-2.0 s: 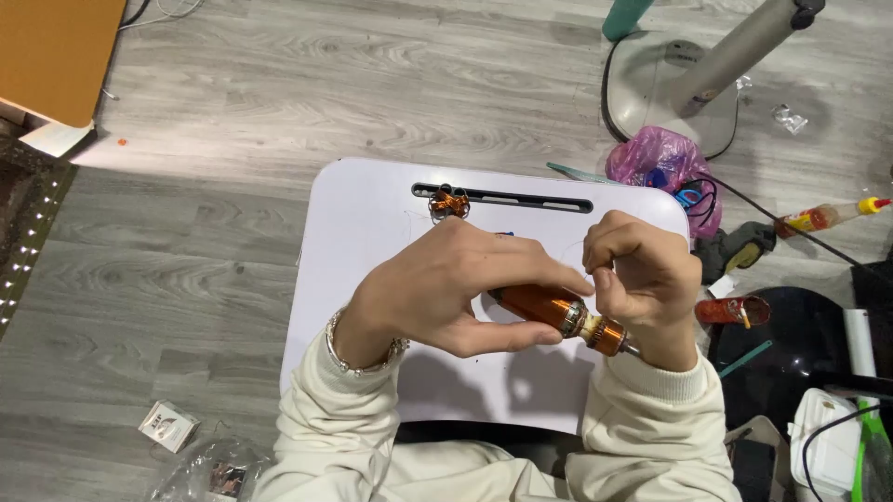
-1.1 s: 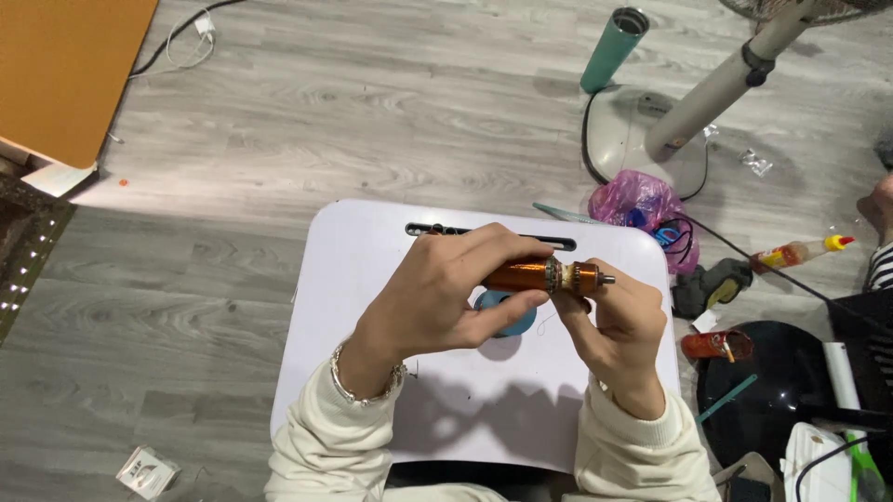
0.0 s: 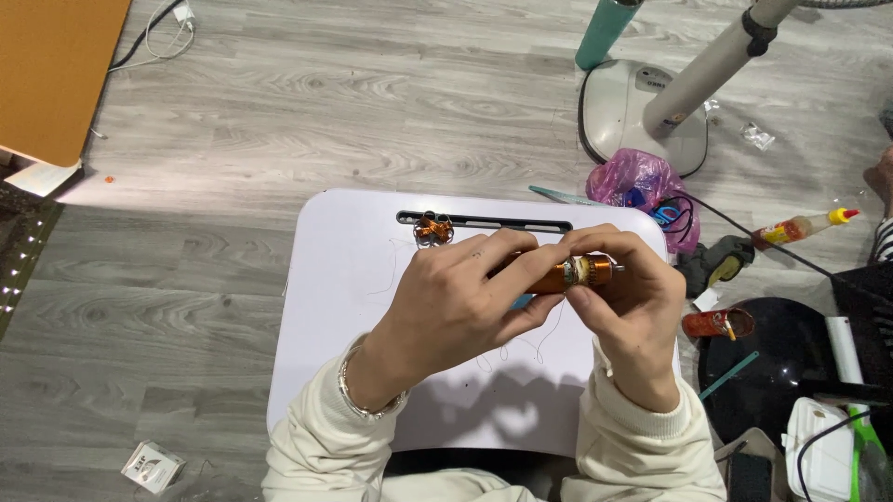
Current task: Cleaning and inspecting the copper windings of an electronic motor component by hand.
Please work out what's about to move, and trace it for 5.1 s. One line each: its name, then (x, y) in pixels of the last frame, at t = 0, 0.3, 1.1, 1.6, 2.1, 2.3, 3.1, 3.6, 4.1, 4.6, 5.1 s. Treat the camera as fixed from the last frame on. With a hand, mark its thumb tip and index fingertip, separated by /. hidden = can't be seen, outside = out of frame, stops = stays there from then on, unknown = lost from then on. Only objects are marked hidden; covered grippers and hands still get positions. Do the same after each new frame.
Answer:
copper-wound motor armature: (553, 276) (545, 287) (551, 302) (553, 309) (567, 317) (560, 317) (558, 304) (554, 298) (578, 282) (552, 263) (551, 259)
left hand: (564, 285)/(567, 244) (555, 293)/(558, 254) (558, 308)/(551, 282) (556, 310)/(557, 284) (559, 310)/(562, 309) (564, 318)/(573, 299) (563, 306)/(568, 272) (553, 294)/(564, 262) (564, 276)/(579, 246) (562, 255)/(589, 234) (544, 249)/(578, 244)
right hand: (574, 284)/(576, 250) (623, 256)/(566, 239) (573, 293)/(587, 294) (578, 280)/(590, 294) (576, 278)/(588, 292) (587, 272)/(574, 262) (570, 302)/(579, 300) (570, 284)/(564, 290) (574, 290)/(589, 267) (578, 275)/(591, 262) (580, 276)/(596, 261)

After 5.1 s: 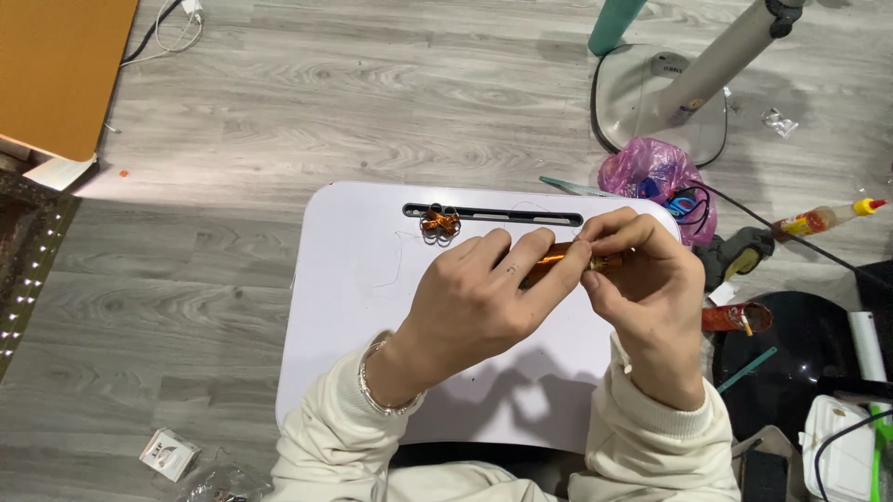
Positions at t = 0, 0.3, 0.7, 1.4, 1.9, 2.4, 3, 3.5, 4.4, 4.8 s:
copper-wound motor armature: (553, 257) (553, 260) (553, 258) (586, 266) (571, 278) (575, 289) (583, 285) (572, 278) (545, 255) (537, 248)
left hand: (545, 247)/(580, 242) (551, 246)/(592, 234) (554, 243)/(579, 243) (586, 283)/(582, 241) (584, 299)/(576, 241) (590, 302)/(577, 250) (584, 279)/(589, 250) (562, 273)/(597, 271) (556, 273)/(555, 229) (546, 250)/(550, 238)
right hand: (583, 274)/(600, 258) (585, 272)/(601, 260) (582, 275)/(601, 254) (590, 273)/(596, 249) (614, 284)/(606, 247) (612, 299)/(606, 275) (594, 288)/(613, 282) (596, 289)/(619, 271) (580, 271)/(591, 266) (587, 268)/(586, 266)

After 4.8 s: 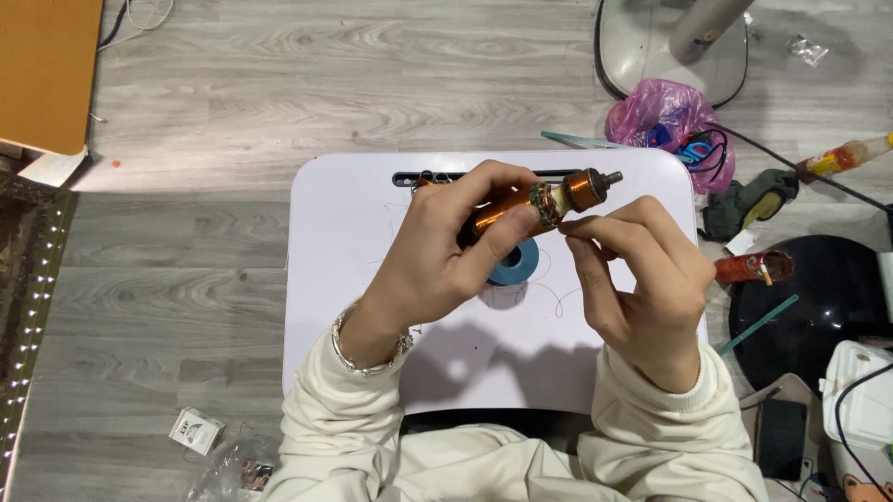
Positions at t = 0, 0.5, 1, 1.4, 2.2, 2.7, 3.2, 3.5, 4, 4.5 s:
copper-wound motor armature: (520, 209) (525, 227) (485, 183) (498, 240) (496, 220) (466, 203) (479, 218) (512, 265) (519, 262) (508, 242)
left hand: (528, 211)/(535, 197) (517, 208)/(545, 218) (462, 175)/(498, 172) (492, 239)/(509, 232) (510, 233)/(499, 206) (473, 213)/(473, 190) (495, 242)/(489, 191) (524, 286)/(525, 232) (530, 285)/(525, 239) (518, 264)/(518, 223)
right hand: (579, 228)/(578, 225) (596, 195)/(600, 196) (707, 230)/(700, 217) (650, 192)/(631, 159) (590, 252)/(591, 249) (717, 153)/(718, 163) (620, 258)/(623, 148) (587, 256)/(532, 199) (565, 221)/(545, 213) (606, 237)/(606, 237)

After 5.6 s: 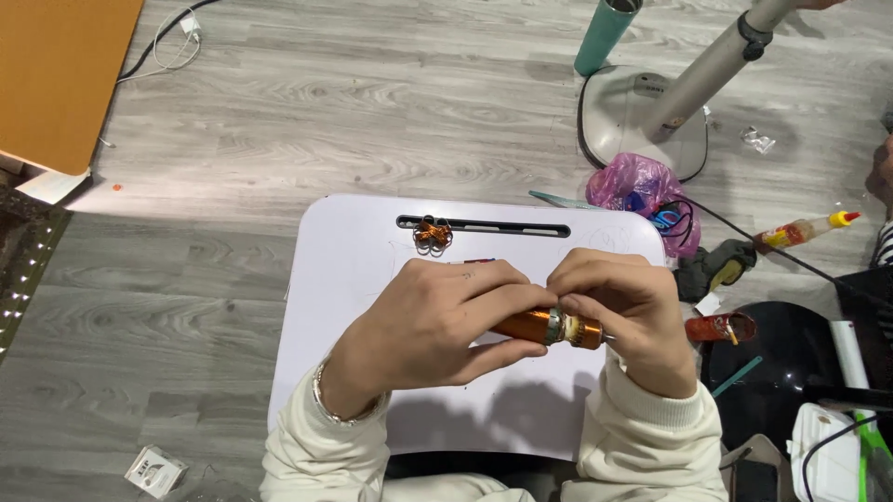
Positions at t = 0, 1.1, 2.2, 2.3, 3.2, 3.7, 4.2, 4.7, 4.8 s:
copper-wound motor armature: (533, 325) (535, 314) (517, 289) (518, 291) (528, 306) (537, 314) (552, 335) (562, 343) (559, 338)
left hand: (548, 344)/(548, 299) (546, 330)/(555, 287) (529, 303)/(537, 270) (537, 326)/(536, 275) (526, 327)/(517, 297) (535, 327)/(530, 295) (560, 348)/(559, 302) (567, 349)/(578, 315) (568, 351)/(577, 311)
right hand: (563, 297)/(551, 299) (562, 294)/(548, 282) (553, 285)/(551, 286) (557, 285)/(553, 285) (548, 287)/(550, 286) (553, 296)/(561, 296) (576, 311)/(581, 319) (581, 306)/(579, 314) (582, 305)/(577, 310)

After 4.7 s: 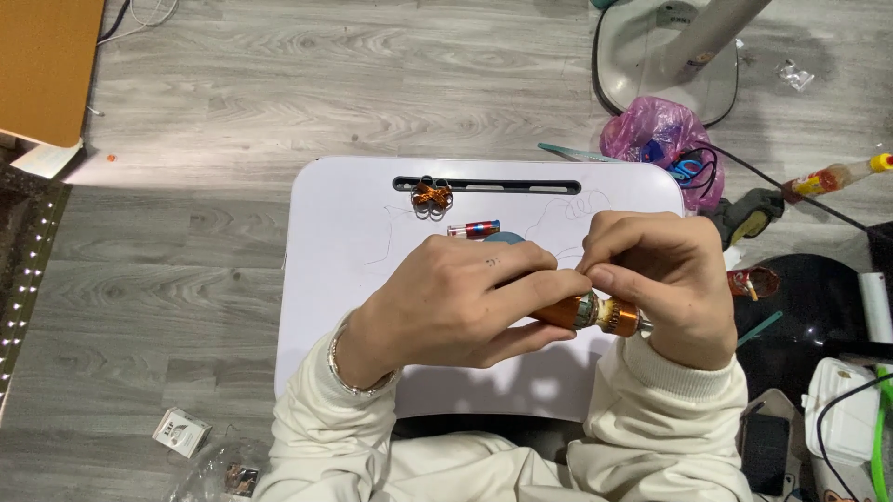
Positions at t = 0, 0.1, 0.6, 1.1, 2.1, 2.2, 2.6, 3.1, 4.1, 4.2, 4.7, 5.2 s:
copper-wound motor armature: (567, 310) (562, 304) (524, 213) (519, 227) (535, 255) (539, 259) (561, 290) (564, 299) (520, 202) (518, 202) (525, 211) (534, 258)
left hand: (571, 315)/(584, 279) (573, 319)/(583, 275) (537, 237)/(543, 182) (530, 244)/(540, 198) (548, 274)/(539, 238) (551, 278)/(543, 242) (568, 305)/(571, 254) (571, 305)/(593, 264) (535, 222)/(537, 171) (534, 215)/(539, 186) (542, 222)/(546, 193) (545, 277)/(559, 224)
right hand: (588, 269)/(586, 278) (589, 268)/(584, 273) (557, 230)/(565, 233) (555, 249)/(557, 247) (569, 244)/(570, 247) (568, 247)/(573, 247) (589, 265)/(588, 272) (584, 254)/(578, 261) (564, 233)/(563, 231) (566, 229)/(562, 232) (578, 234)/(580, 223) (634, 272)/(623, 212)

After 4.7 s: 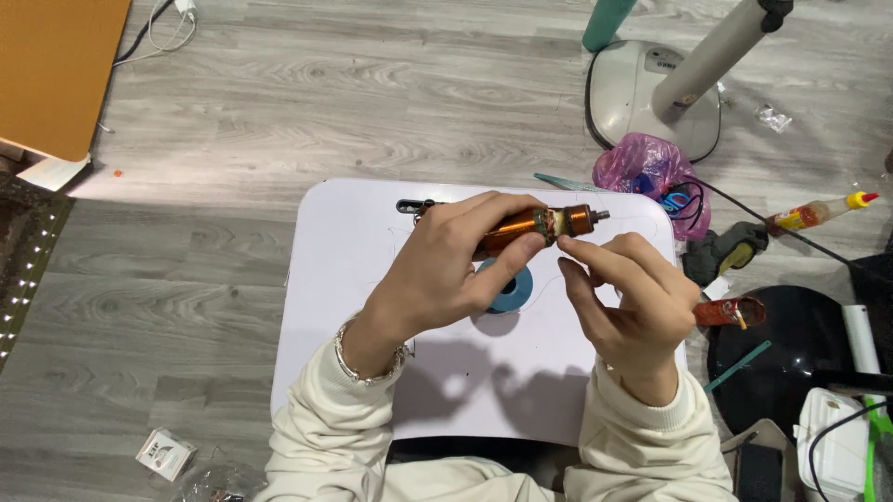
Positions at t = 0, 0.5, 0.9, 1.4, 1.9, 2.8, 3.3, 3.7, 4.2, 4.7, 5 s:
copper-wound motor armature: (522, 229) (530, 273) (535, 295) (547, 311) (545, 303) (514, 229) (525, 252) (529, 260) (536, 266) (541, 279) (542, 284)
left hand: (538, 239)/(542, 213) (541, 291)/(554, 242) (549, 321)/(555, 266) (547, 327)/(582, 286) (545, 320)/(570, 284) (530, 250)/(525, 201) (536, 274)/(535, 229) (542, 280)/(542, 238) (545, 284)/(540, 243) (547, 294)/(546, 258) (540, 303)/(548, 259)
right hand: (571, 252)/(573, 242) (623, 288)/(614, 233) (585, 278)/(566, 272) (575, 279)/(559, 285) (558, 297)/(556, 286) (544, 257)/(547, 260) (558, 275)/(558, 267) (562, 263)/(560, 259) (571, 255)/(571, 255) (568, 263)/(570, 260) (569, 264)/(570, 265)

